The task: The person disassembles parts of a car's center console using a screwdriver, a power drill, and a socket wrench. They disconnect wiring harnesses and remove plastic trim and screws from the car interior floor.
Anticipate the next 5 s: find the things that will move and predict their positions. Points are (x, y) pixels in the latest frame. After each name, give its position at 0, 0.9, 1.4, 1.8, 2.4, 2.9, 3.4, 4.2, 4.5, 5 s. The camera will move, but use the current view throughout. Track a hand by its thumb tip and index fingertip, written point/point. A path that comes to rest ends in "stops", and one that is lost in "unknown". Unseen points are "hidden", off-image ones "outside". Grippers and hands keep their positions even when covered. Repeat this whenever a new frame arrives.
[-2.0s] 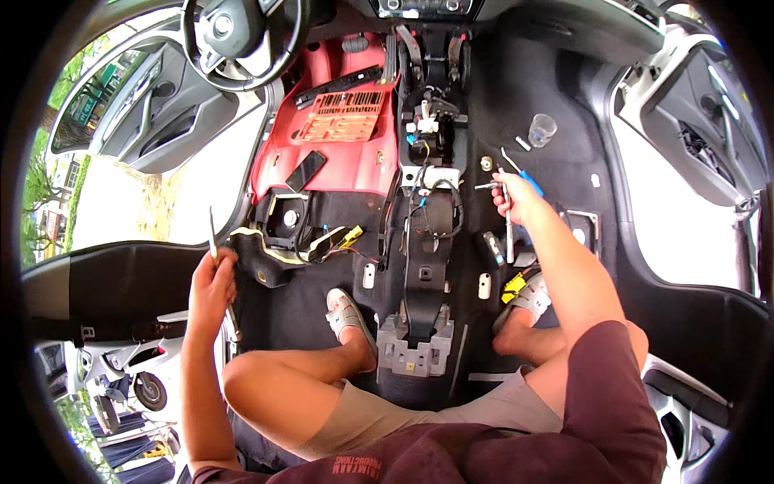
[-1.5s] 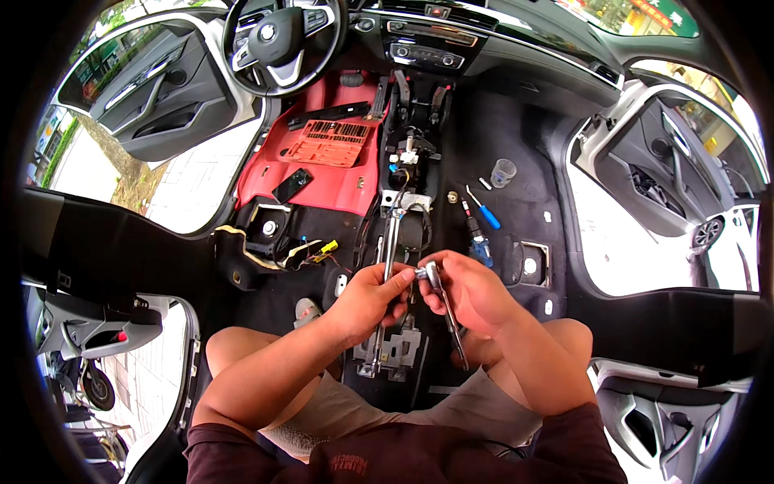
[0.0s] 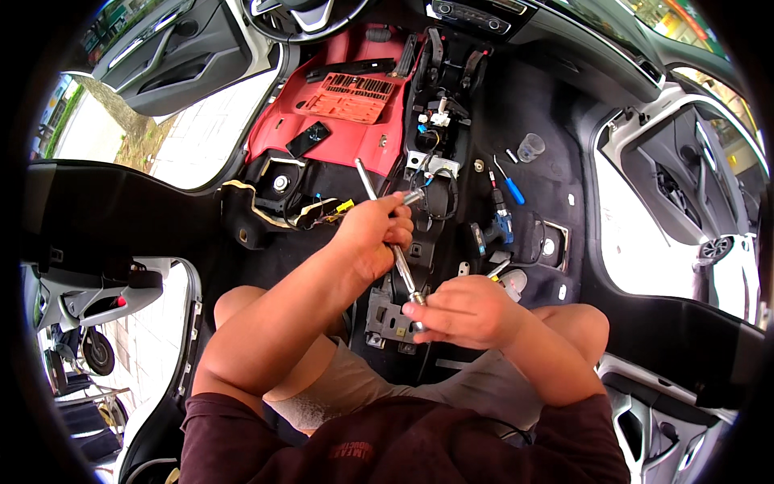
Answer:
chrome ratchet wrench: (421, 322) (585, 232) (575, 223) (524, 172) (420, 122) (399, 125) (363, 118) (389, 149) (363, 118) (361, 118)
long chrome extension bar: (389, 234) (468, 187) (477, 200) (488, 177) (456, 132) (450, 133) (441, 138) (438, 140) stops
chrome socket: (414, 196) (359, 137) (394, 175) (418, 160) stops
left hand: (398, 192)/(398, 198) (351, 123)/(353, 138) (399, 151)/(394, 167) (407, 141)/(410, 147) (381, 198)/(383, 207) (401, 205)/(401, 208) (422, 223)/(423, 216) (420, 223)/(420, 214) (421, 221)/(422, 214) (406, 184)/(403, 179)
right hand: (421, 337)/(412, 309) (569, 230)/(554, 224) (584, 232)/(576, 226) (549, 187)/(546, 186) (468, 102)/(475, 104) (452, 103)/(459, 104) (430, 118)/(439, 117) (426, 117)/(429, 120) (423, 123)/(431, 118) (426, 128)/(433, 119)

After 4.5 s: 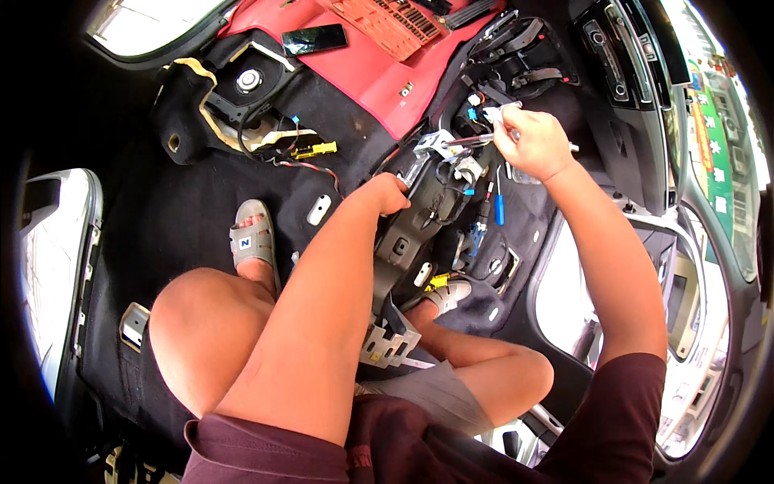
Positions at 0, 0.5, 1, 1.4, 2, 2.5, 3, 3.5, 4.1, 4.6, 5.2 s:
chrome ratchet wrench: (542, 138) (532, 131) (575, 179) (583, 180) (528, 274) (489, 301) (456, 322) stops
long chrome extension bar: (476, 140) (477, 136) (489, 130) (497, 129) (491, 140) (471, 128) (493, 137) (503, 140) (494, 140) stops
chrome socket: (447, 144) (451, 143) hidden hidden hidden hidden hidden hidden (466, 146) stops
blue cordless drill: (475, 234) (475, 234) (475, 234) (475, 234) (475, 234) (476, 234) (593, 247) (646, 202) (676, 306) (637, 267) (628, 175)
red-banded socket adapter bit: (489, 196) (489, 196) (489, 196) (489, 196) (489, 196) (489, 196) (562, 173) (552, 146) (650, 225) (567, 194) (529, 137)
small chrome socket: (491, 186) (491, 186) (491, 186) (491, 186) (491, 186) (491, 186) (551, 159) (522, 140) hidden hidden (274, 225)
left hand: (407, 206)/(407, 195) (414, 158)/(408, 147) (481, 144)/(471, 130) (487, 146)/(478, 133) (483, 151)/(490, 146) (471, 149)/(479, 143) (507, 155)/(514, 142) (530, 160)/(534, 140) (414, 46)/(408, 40) (303, 137)/(295, 139) (275, 240)/(266, 240)
right hand: (500, 124)/(510, 124) (499, 132)/(510, 126) (510, 121)/(508, 126) (530, 121)/(517, 127) (513, 242)/(510, 247) (458, 234)/(449, 240) (569, 239)/(569, 242) (619, 215)/(625, 217) (663, 299)/(656, 306) (617, 272)/(618, 276) (603, 193)/(618, 209)

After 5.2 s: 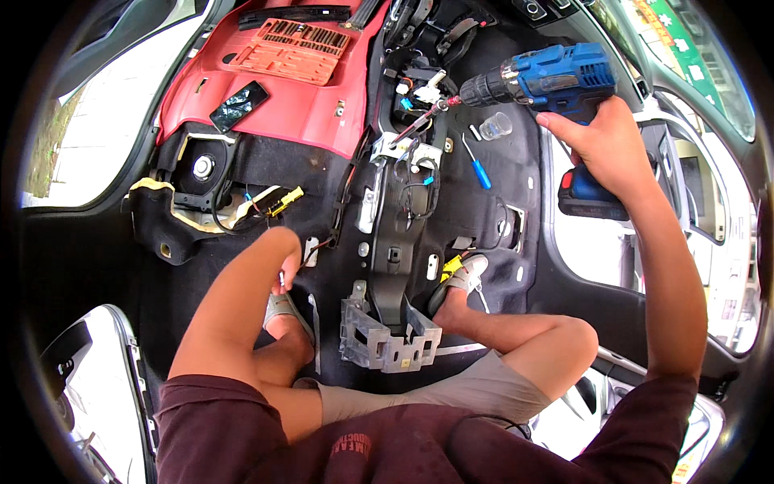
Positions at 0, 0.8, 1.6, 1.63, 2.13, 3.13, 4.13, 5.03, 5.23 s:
long chrome extension bar: (420, 122) (407, 114) (417, 119) (416, 120) (422, 117) (467, 125) (414, 173) stops
blue cordless drill: (562, 91) (533, 47) (525, 42) (523, 43) (534, 50) (687, 135) (537, 169) (515, 137) (508, 134)
red-banded socket adapter bit: (451, 102) (432, 89) (436, 92) (436, 94) (443, 95) (536, 104) (433, 166) (431, 157) (429, 154)
left hand: (287, 292)/(280, 295) (283, 278)/(276, 281) (397, 147)/(400, 134) (400, 146)/(403, 134) (413, 143)/(411, 138) (485, 144)/(457, 139) (426, 191)/(407, 192) (419, 186)/(406, 178) (418, 185)/(406, 181)
right hand: (547, 122)/(574, 129) (528, 106)/(533, 102) (529, 94)/(554, 107) (529, 94)/(557, 108) (535, 94)/(563, 109) (665, 159)/(662, 158) (545, 198)/(562, 202) (542, 178)/(565, 188) (541, 176)/(574, 197)

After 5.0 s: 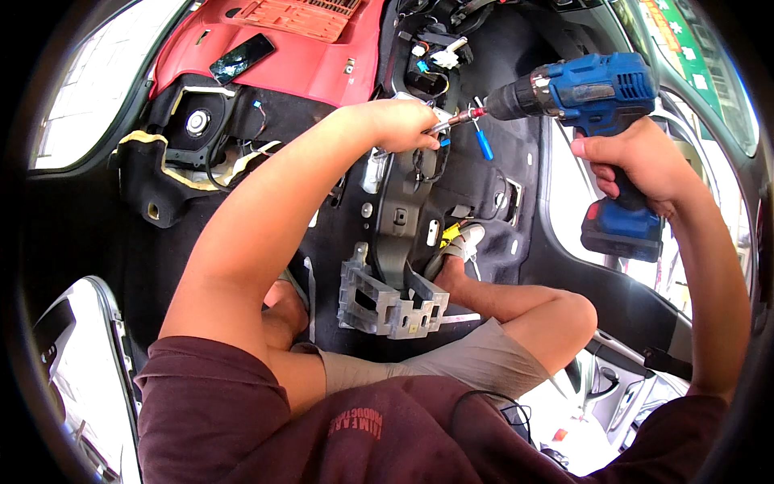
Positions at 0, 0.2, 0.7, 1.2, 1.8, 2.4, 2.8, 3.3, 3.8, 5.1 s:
long chrome extension bar: (428, 132) (427, 131) (426, 128) hidden hidden hidden hidden (433, 124) (430, 138) (515, 114)
blue cordless drill: (593, 100) (589, 97) (588, 94) (592, 99) (591, 94) (589, 93) (589, 98) (586, 88) (590, 115) (459, 188)
red-banded socket adapter bit: (473, 114) (472, 110) (467, 106) hidden hidden hidden hidden (483, 107) (491, 135) (503, 89)
left hand: (436, 148)/(422, 140) (434, 147)/(421, 143) (428, 145)/(420, 143) (511, 128)/(504, 94) (515, 105)/(501, 89) (515, 114)/(502, 95) (518, 113)/(502, 95) (439, 129)/(435, 127) (432, 137)/(434, 131) (511, 101)/(494, 113)
right hand: (575, 149)/(595, 161) (574, 147)/(603, 170) (568, 141)/(598, 163) (571, 143)/(593, 162) (562, 137)/(575, 147) (570, 141)/(587, 155) (570, 143)/(580, 150) (577, 132)/(585, 129) (583, 157)/(594, 162) (468, 201)/(465, 186)

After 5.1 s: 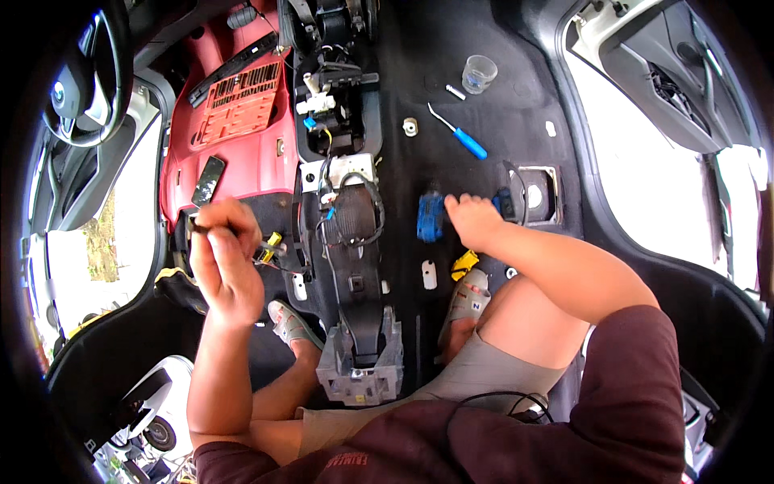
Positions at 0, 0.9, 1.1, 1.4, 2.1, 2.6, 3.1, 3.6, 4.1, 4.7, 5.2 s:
long chrome extension bar: (230, 236) (430, 234) (438, 274) (444, 254) (455, 210) (484, 168) (453, 147) (449, 161) stops
chrome socket: hidden (488, 260) (473, 309) (480, 270) (493, 170) (524, 139) (460, 92) (443, 104) stops
blue cordless drill: (439, 215) (468, 216) (468, 216) (468, 216) (468, 216) (468, 216) (468, 216) (455, 229) (476, 355) (483, 348) (505, 327)
red-banded socket adapter bit: (200, 229) (365, 208) (355, 186) (363, 212) (399, 272) (319, 301) (331, 309) (310, 289) (339, 285) (350, 286) (364, 279)
left hand: (218, 227)/(245, 227) (377, 194)/(412, 210) (365, 180)/(387, 193) (383, 202)/(384, 198) (395, 277)/(384, 292) (324, 313)/(330, 320) (334, 314)/(340, 304) (322, 297)/(323, 286) (320, 284)/(326, 262) (342, 283)/(344, 268) (358, 276)/(363, 269)
right hand: (464, 223)/(456, 206) (398, 190)/(382, 214) (386, 225)/(387, 253) (387, 229)/(377, 221) (404, 280)/(409, 257) (444, 199)/(441, 198) (447, 217)/(438, 195) (430, 222)/(435, 197) (443, 319)/(405, 302) (434, 313)/(401, 303) (411, 302)/(404, 296)

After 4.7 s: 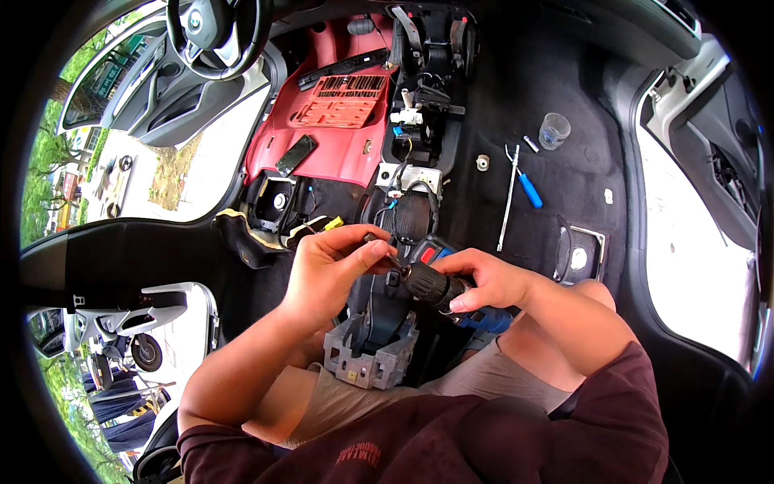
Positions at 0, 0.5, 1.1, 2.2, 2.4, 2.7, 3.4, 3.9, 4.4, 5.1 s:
long chrome extension bar: (508, 204) (508, 204) (508, 204) (508, 204) (508, 204) (508, 204) (521, 190) stops
chrome socket: (516, 151) (516, 151) (516, 151) (516, 151) (516, 151) (516, 151) (484, 141) (456, 119) (470, 169) (478, 179)
blue cordless drill: (469, 304) (495, 298) (498, 297) (524, 281) (551, 255) (590, 193) (566, 227) (571, 250) (566, 234) (560, 246)
red-banded socket adapter bit: (387, 252) (401, 254) (404, 224) (429, 233) (469, 195) (585, 133) (521, 180) (518, 199) (508, 189) (493, 207)
left hand: (381, 244)/(388, 237) (397, 248)/(403, 248) (422, 261)/(410, 234) (465, 257)/(430, 260) (485, 212)/(460, 223) (507, 167)/(494, 163) (493, 151)/(500, 154) (457, 130)/(463, 135) (464, 165)/(473, 167) (477, 172)/(475, 180)
right hand: (448, 304)/(424, 291) (432, 288)/(429, 288) (438, 275)/(430, 280) (439, 283)/(437, 271) (469, 243)/(470, 236) (552, 156)/(553, 164) (519, 218)/(523, 218) (513, 236)/(520, 237) (514, 223)/(518, 222) (507, 239)/(505, 233)

